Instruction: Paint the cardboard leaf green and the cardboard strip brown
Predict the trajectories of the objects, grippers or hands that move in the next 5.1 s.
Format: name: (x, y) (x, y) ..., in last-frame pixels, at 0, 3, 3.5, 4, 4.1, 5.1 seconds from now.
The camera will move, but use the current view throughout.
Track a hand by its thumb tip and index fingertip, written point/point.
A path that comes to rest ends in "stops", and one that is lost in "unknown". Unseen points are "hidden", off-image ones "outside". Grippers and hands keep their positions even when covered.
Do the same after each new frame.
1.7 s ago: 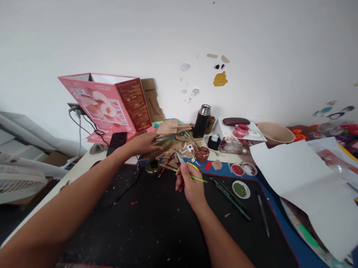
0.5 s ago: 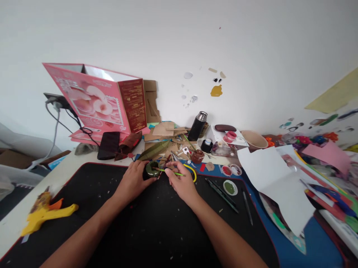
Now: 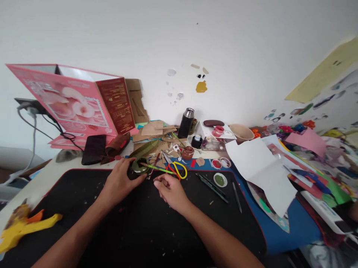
green paintbrush: (159, 169) (231, 154) stops
green paint jar: (138, 169) (214, 152) (213, 153) stops
left hand: (145, 172)/(138, 160) (217, 158)/(210, 150) (217, 160)/(209, 152) (194, 159)/(189, 164) (160, 153)/(154, 166) (137, 161)/(138, 172)

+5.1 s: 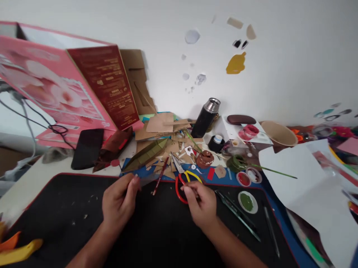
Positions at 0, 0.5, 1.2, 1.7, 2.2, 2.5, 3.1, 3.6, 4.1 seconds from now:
left hand: (135, 177)/(137, 191) (146, 183)/(145, 199) (146, 178)/(142, 193) (147, 179)/(142, 193) (157, 182)/(155, 182) (153, 178)/(151, 174) (150, 135)/(150, 129) (153, 132)/(159, 121) (151, 127)/(152, 124)
right hand: (183, 185)/(180, 191) (181, 189)/(178, 193) (183, 185)/(181, 186) (181, 187)/(180, 187) (172, 190)/(172, 191) (167, 192)/(168, 191) (167, 194)/(167, 194) (164, 200)/(165, 199) (163, 203)/(164, 200)

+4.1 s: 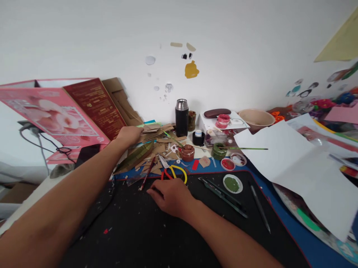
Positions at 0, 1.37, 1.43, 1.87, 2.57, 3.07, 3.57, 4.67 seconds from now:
green cardboard leaf: (136, 156) (136, 156) (136, 156) (136, 156) (136, 156) (136, 156) (136, 156) (143, 151)
long cardboard strip: (154, 129) (160, 128) (161, 127) (154, 127) (154, 126) (155, 131) (147, 135) (147, 135)
left hand: (140, 135)/(142, 132) (156, 135)/(153, 133) (155, 133)/(153, 132) (146, 129)/(146, 129) (148, 130)/(145, 129) (152, 132)/(149, 132) (139, 157)/(140, 158) (142, 159)/(135, 145)
right hand: (147, 192)/(151, 192) (148, 195)/(153, 193) (147, 195)/(153, 193) (148, 196)/(154, 194) (145, 198)/(153, 196) (145, 199)/(153, 196) (147, 197)/(153, 194) (148, 197)/(152, 195)

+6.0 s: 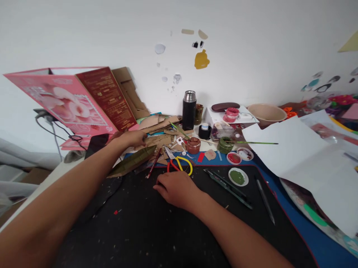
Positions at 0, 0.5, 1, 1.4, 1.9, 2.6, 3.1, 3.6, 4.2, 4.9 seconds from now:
rectangular cardboard piece with small holes: (157, 140) (155, 139) (153, 131) (148, 141) (167, 157) (174, 164) (168, 164) (165, 164) (164, 171) (162, 176)
left hand: (145, 145)/(146, 142) (145, 142)/(142, 136) (140, 129)/(137, 128) (138, 138)/(131, 139) (157, 161)/(158, 159) (168, 191)/(168, 197) (161, 174)/(164, 175) (156, 177)/(161, 175) (164, 177)/(166, 175) (163, 179)/(165, 178)
right hand: (155, 187)/(160, 185) (154, 188)/(160, 186) (153, 186)/(159, 184) (162, 165)/(164, 170) (181, 146)/(185, 158) (178, 148)/(183, 160) (181, 146)/(185, 161) (176, 150)/(181, 164) (173, 153)/(175, 164) (174, 151)/(177, 163)

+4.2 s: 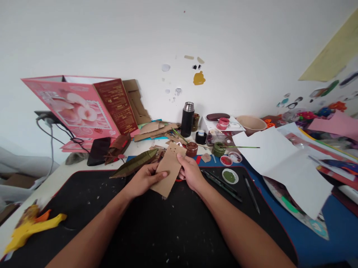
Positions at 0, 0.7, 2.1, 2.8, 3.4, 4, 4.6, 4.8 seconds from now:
rectangular cardboard piece with small holes: (168, 169) (166, 173) (174, 160) (169, 167) (166, 154) (161, 155) (156, 151) (155, 151)
left hand: (169, 174)/(169, 174) (168, 175)/(168, 177) (151, 161)/(159, 154) (167, 167)/(164, 168) (153, 157)/(152, 159) (142, 152)/(145, 151) (129, 146)/(143, 146) (151, 156)/(151, 155)
right hand: (177, 153)/(177, 164) (177, 152)/(179, 163) (182, 150)/(174, 162) (182, 149)/(182, 163) (193, 143)/(186, 158) (184, 148)/(184, 159) (180, 149)/(182, 161) (177, 152)/(178, 163)

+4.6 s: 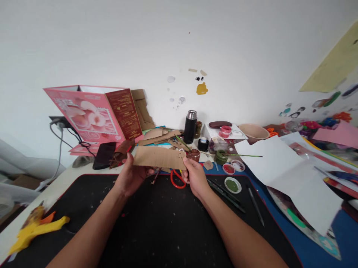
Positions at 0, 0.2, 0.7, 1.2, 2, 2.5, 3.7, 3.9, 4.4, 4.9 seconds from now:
rectangular cardboard piece with small holes: (159, 157) (159, 157) (147, 156) (149, 160) (162, 174) (168, 190) (149, 159) (149, 160) (145, 158) (150, 163)
red and yellow scissors: (176, 173) (176, 173) (176, 168) (178, 173) (182, 182) (181, 199) (178, 156) (175, 162) (175, 167) (170, 171)
left hand: (135, 151)/(148, 152) (155, 161)/(155, 160) (142, 152)/(143, 154) (145, 155)/(147, 157) (159, 164)/(160, 167) (167, 177)/(174, 176) (145, 153)/(146, 154) (145, 153)/(146, 154) (142, 152)/(142, 152) (146, 153)/(149, 154)
right hand: (183, 156)/(185, 168) (180, 158)/(181, 169) (173, 169)/(172, 172) (177, 181)/(180, 175) (179, 187)/(185, 185) (174, 191)/(179, 191) (179, 157)/(176, 161) (173, 161)/(173, 167) (172, 169)/(175, 174) (165, 174)/(171, 176)

